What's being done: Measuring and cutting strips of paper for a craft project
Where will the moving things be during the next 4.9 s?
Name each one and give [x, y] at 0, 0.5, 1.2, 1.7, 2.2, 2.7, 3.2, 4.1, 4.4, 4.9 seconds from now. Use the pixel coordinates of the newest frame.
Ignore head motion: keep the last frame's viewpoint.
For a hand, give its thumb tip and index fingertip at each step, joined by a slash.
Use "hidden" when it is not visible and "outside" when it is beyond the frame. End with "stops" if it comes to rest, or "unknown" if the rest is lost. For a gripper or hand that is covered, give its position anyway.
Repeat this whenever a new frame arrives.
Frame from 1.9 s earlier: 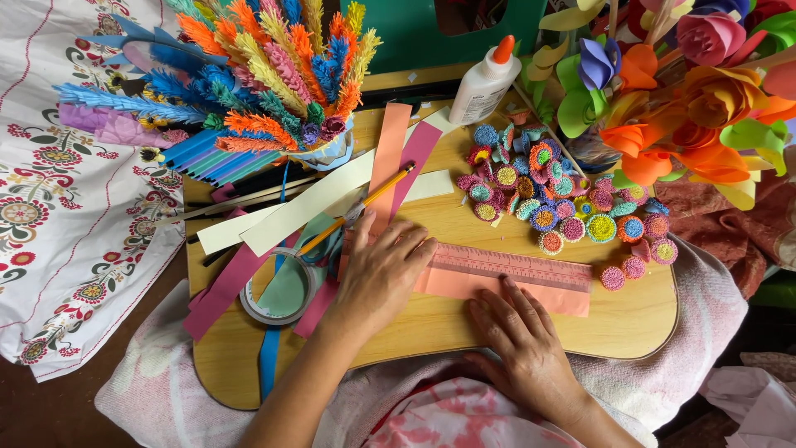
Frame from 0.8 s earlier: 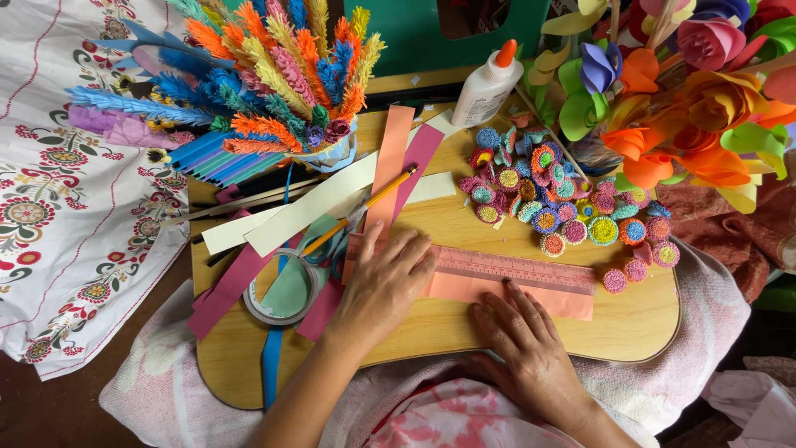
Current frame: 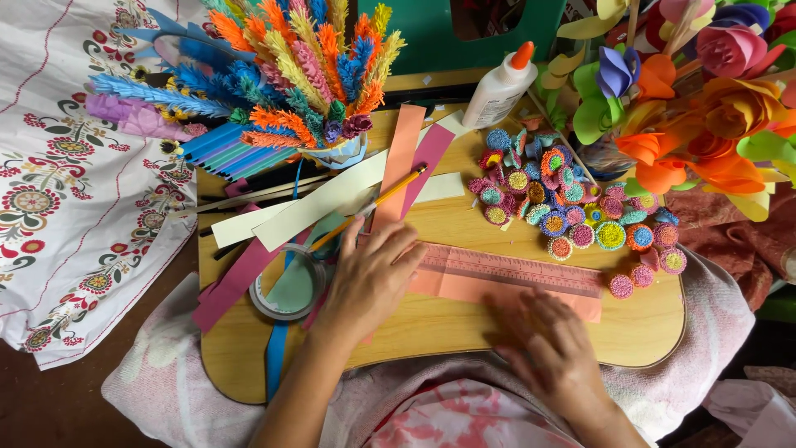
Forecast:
wide peach paper strip: [480, 277] [482, 277] [481, 273] [482, 275] [465, 271] [475, 276] [498, 302] [500, 295] [492, 271] [494, 272]
clear plastic ruler: [478, 265] [438, 256] [341, 196] [355, 190] stops
yellow pencil: [367, 209] [367, 209] [367, 209] [409, 241] [395, 212] [383, 200] stops
left hand: [408, 264]/[420, 249] [342, 267]/[370, 252] [315, 246]/[313, 234] [393, 293]/[391, 269] [377, 254]/[382, 243] [359, 279]/[363, 282] [384, 284]/[398, 286] [385, 266]/[391, 267] [386, 237]/[395, 237] [403, 228]/[397, 228]
right hand: [503, 349]/[513, 312] [537, 342]/[549, 300] [464, 294]/[467, 270] [462, 296]/[449, 247] [421, 292]/[434, 263] [463, 288]/[453, 282] [442, 317]/[449, 277] [544, 334]/[532, 319] [533, 309]/[541, 312] [538, 298]/[538, 289]

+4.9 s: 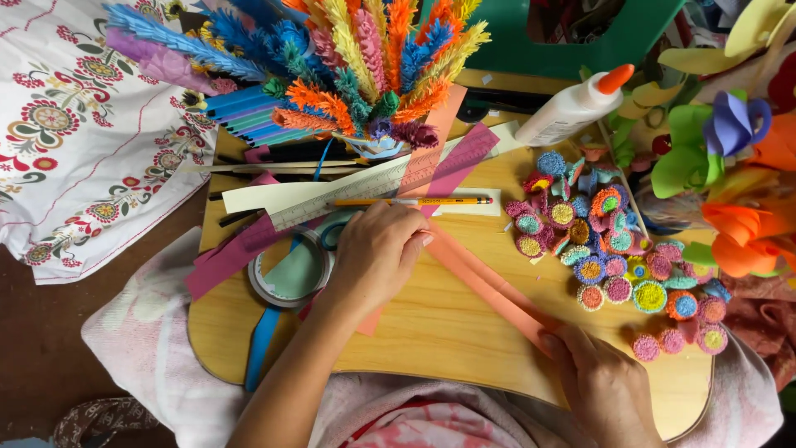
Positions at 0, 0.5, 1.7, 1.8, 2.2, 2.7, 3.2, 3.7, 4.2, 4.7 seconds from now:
left hand: [425, 237]/[418, 236] [423, 228]/[420, 230] [422, 229]/[418, 227] [422, 229]/[417, 228] [421, 226]/[419, 228] [419, 224]/[423, 227] [428, 237]/[428, 215] [429, 228]/[421, 230] stops
right hand: [551, 342]/[553, 331] [550, 336]/[550, 332] [549, 336]/[551, 334] [549, 337]/[550, 335] [547, 335]/[554, 338] [551, 335]/[547, 323] [550, 336]/[550, 331] [500, 313]/[528, 328] [504, 308]/[529, 325] [505, 307]/[527, 324]

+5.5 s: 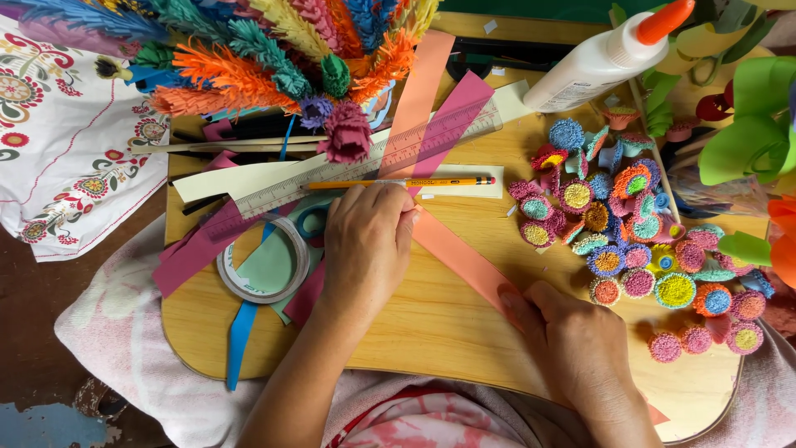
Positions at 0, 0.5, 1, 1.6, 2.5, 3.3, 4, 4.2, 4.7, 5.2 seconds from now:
wide peach paper strip: [517, 305] [516, 305] [521, 312] [524, 308] [548, 321] [552, 299] [539, 315] [540, 318] [539, 311] [540, 311]
small orange and cream paper flower: [604, 291] [604, 291] [604, 291] [604, 291] hidden hidden hidden hidden [602, 316] [598, 315]
left hand: [413, 211]/[402, 219] [411, 214]/[411, 214] [463, 253]/[410, 207] [461, 255]/[410, 209] [462, 259]/[414, 209] [473, 322]/[441, 235] [473, 328]/[478, 253] [474, 329]/[483, 257] [468, 325]/[495, 265] [470, 324]/[492, 261]
right hand: [508, 299]/[537, 319] [509, 298]/[537, 320] [508, 296]/[536, 317] [508, 292]/[538, 310] [500, 278]/[466, 252] [519, 287]/[466, 248] [527, 297]/[531, 259] [547, 317]/[554, 278] [577, 353]/[599, 343] [586, 345]/[608, 343]

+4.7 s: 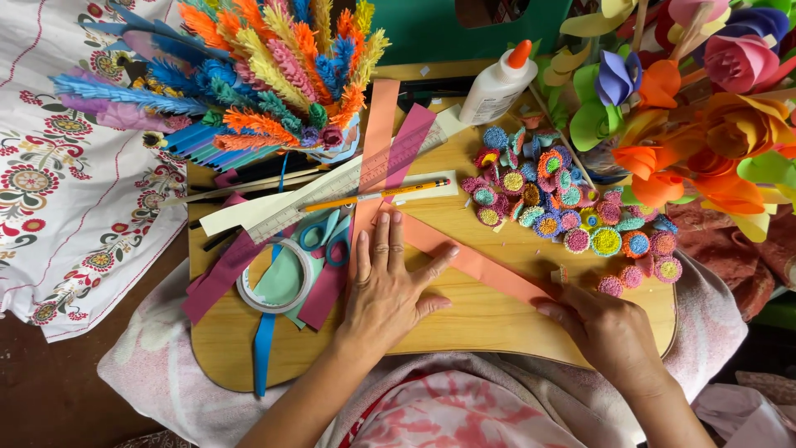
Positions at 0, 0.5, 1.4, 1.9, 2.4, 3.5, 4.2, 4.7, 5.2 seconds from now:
wide peach paper strip: [505, 280] [507, 281] [507, 281] [501, 276] [479, 279] [457, 272] [443, 262] stops
small orange and cream paper flower: [557, 276] [558, 279] [558, 279] [558, 279] [539, 279] [532, 274] stops
left hand: [451, 303]/[459, 245] [452, 302]/[456, 242] [454, 300]/[457, 240] [479, 319]/[470, 248] [465, 317]/[455, 249] [473, 342]/[468, 266] [461, 338]/[467, 271] stops
right hand: [544, 310]/[560, 299] [552, 305]/[570, 300] [554, 304]/[559, 288] [553, 303]/[555, 279] [522, 307]/[545, 312] [527, 314]/[530, 295] [528, 320]/[554, 287] [528, 315]/[565, 273] [530, 320]/[550, 289]

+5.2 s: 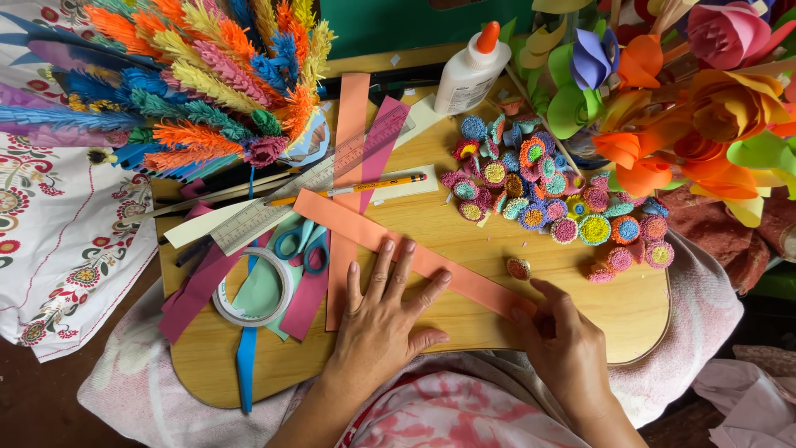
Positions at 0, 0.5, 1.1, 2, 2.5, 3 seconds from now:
wide peach paper strip: [423, 259] [419, 257] [418, 257] [440, 269] [455, 280] [466, 286]
left hand: [448, 337]/[450, 271] [447, 338]/[459, 277] [455, 346]/[459, 277] [455, 351]/[452, 277] [412, 318]/[363, 236] [391, 261]/[396, 259]
right hand: [520, 315]/[538, 282] [520, 322]/[489, 287] [461, 354]/[462, 305] [420, 397]/[439, 300] [451, 380]/[464, 304] [475, 344]/[473, 296]

